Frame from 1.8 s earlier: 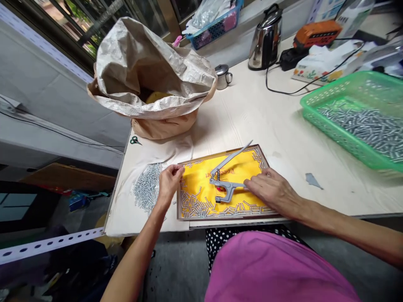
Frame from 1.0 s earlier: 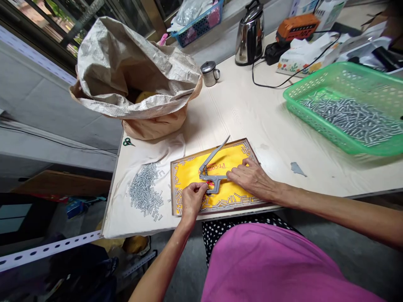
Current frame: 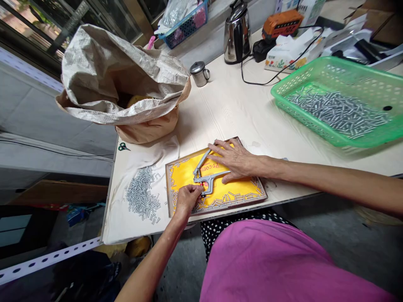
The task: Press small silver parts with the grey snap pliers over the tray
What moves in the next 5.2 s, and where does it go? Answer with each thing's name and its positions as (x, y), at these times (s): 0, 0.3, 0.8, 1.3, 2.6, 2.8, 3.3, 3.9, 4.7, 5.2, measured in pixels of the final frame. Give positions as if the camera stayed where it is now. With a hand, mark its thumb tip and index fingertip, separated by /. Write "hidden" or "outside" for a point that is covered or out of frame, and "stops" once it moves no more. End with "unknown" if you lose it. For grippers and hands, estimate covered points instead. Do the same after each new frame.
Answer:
grey snap pliers: (208, 175) (209, 175) (209, 175) (211, 175) (201, 175) (201, 181) (210, 174) (209, 178) (201, 178) (202, 177)
small silver part: hidden hidden hidden hidden hidden hidden hidden hidden (168, 187) (195, 188)
left hand: (205, 186)/(203, 191) (206, 186)/(203, 192) (204, 185)/(202, 193) (214, 176)/(209, 164) (199, 189)/(200, 191) (195, 195)/(197, 197) (187, 190)/(190, 196) (167, 190)/(167, 194) (169, 189)/(170, 187) (197, 186)/(196, 190)
right hand: (222, 180)/(210, 157) (221, 177)/(208, 156) (221, 176)/(220, 161) (216, 174)/(213, 166) (217, 175)/(219, 180) (216, 181)/(218, 183) (227, 183)/(223, 180) (226, 183)/(221, 182) (217, 177)/(217, 179) (215, 175)/(215, 177)

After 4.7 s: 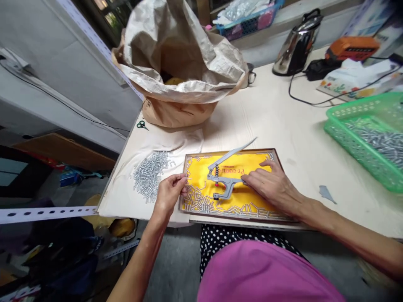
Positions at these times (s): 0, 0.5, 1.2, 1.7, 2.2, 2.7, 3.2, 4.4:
grey snap pliers: (228, 177) (227, 177) (225, 178) (226, 179) (227, 179) (227, 179) (233, 175) (251, 165)
small silver part: (187, 176) (215, 186) (216, 190) (216, 190) (216, 192) (215, 191) hidden hidden
left hand: (189, 179)/(188, 177) (218, 184)/(214, 189) (219, 192)/(217, 194) (218, 192)/(216, 195) (217, 192)/(217, 196) (215, 191)/(214, 196) (231, 177)/(231, 165) (202, 152)/(203, 156)
right hand: (249, 182)/(245, 183) (244, 179)/(241, 181) (241, 180)/(239, 183) (240, 183)/(237, 183) (236, 184)/(233, 164) (239, 184)/(238, 166) (245, 170)/(237, 166) (274, 175)/(272, 176)

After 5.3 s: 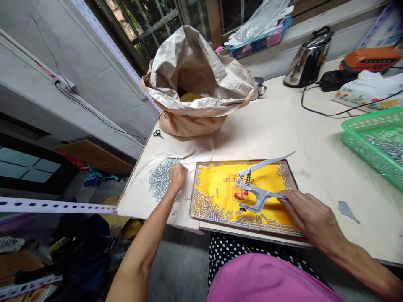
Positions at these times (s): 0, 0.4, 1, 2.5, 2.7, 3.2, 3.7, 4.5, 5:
grey snap pliers: (260, 188) (248, 187) (245, 188) (244, 189) (243, 188) (242, 188) (245, 189) (255, 185) (255, 189)
small silver part: hidden (199, 170) (232, 197) (232, 200) (232, 200) (232, 201) hidden hidden hidden
left hand: (186, 170)/(186, 173) (200, 172)/(198, 173) (235, 197)/(229, 200) (236, 200)/(231, 203) (237, 199)/(232, 204) (236, 199)/(231, 205) (245, 199)/(242, 180) (247, 188)/(253, 182) (264, 203)/(259, 198)
right hand: (282, 203)/(277, 198) (271, 194)/(268, 196) (264, 193)/(260, 195) (254, 196)/(249, 171) (254, 196)/(243, 169) (253, 193)/(246, 170) (254, 191)/(246, 173) (256, 187)/(262, 177) (266, 166)/(267, 171)

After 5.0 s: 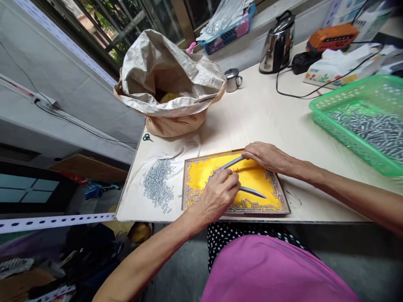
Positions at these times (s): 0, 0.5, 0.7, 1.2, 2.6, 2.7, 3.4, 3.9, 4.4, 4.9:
grey snap pliers: (235, 178) (235, 174) (233, 174) (229, 179) (230, 182) (231, 182) (232, 188) (228, 185) (229, 176) (229, 181)
small silver part: hidden hidden hidden (219, 187) (220, 194) (220, 194) (221, 197) hidden hidden hidden
left hand: (241, 189)/(238, 186) (173, 168)/(175, 172) (173, 167)/(175, 170) (219, 185)/(219, 189) (220, 193)/(219, 197) (220, 194)/(219, 198) (220, 196)/(219, 200) (227, 194)/(222, 175) (227, 175)/(227, 168) (236, 178)/(232, 171)
right hand: (242, 155)/(247, 160) (257, 153)/(261, 158) (254, 153)/(258, 158) (238, 156)/(245, 158) (237, 182)/(236, 161) (239, 187)/(236, 161) (246, 196)/(237, 169) (244, 189)/(230, 170) (240, 170)/(235, 168) (244, 175)/(232, 169)

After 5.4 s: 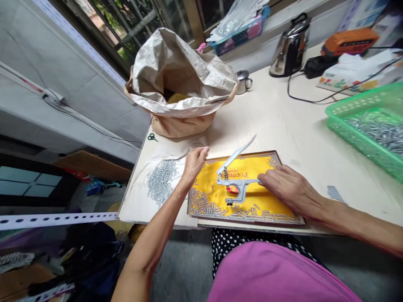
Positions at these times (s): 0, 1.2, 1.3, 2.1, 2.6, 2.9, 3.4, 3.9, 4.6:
grey snap pliers: (239, 178) (236, 182) (236, 183) (236, 181) (237, 182) (236, 181) (237, 183) (241, 180) (236, 187)
left hand: (207, 150)/(210, 153) (227, 194)/(222, 194) (229, 195)/(224, 196) (230, 195)/(227, 197) (229, 194)/(228, 197) (227, 195)/(228, 198) (234, 191)/(227, 179) (241, 182)/(240, 179) (238, 158)/(237, 166)
right hand: (263, 183)/(261, 185) (257, 184)/(252, 185) (255, 186)/(252, 186) (248, 188)/(248, 176) (247, 184)/(235, 162) (246, 185)/(243, 166) (246, 187)/(240, 168) (253, 177)/(251, 179) (258, 183)/(256, 183)

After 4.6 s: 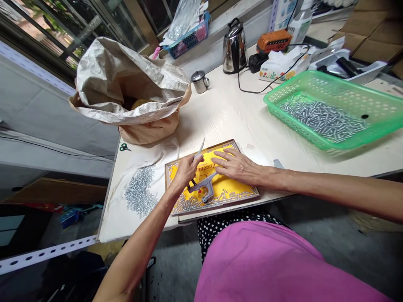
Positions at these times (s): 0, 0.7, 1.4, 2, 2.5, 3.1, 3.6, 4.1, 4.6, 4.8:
grey snap pliers: (204, 179) (210, 170) (210, 171) (206, 170) (207, 175) stops
small silver part: hidden hidden hidden (194, 181) (202, 187) (202, 187) (202, 188) (202, 188) (202, 188) hidden
left hand: (201, 153)/(203, 160) (150, 174)/(152, 178) unknown
right hand: (220, 171)/(220, 172) (227, 173)/(227, 179) (225, 172)/(227, 175) (221, 166)/(222, 170) (219, 171)/(221, 174) (220, 172)/(220, 175) (218, 178)/(215, 169) (217, 178)/(205, 158) (216, 176)/(212, 164) (211, 172)/(205, 164)

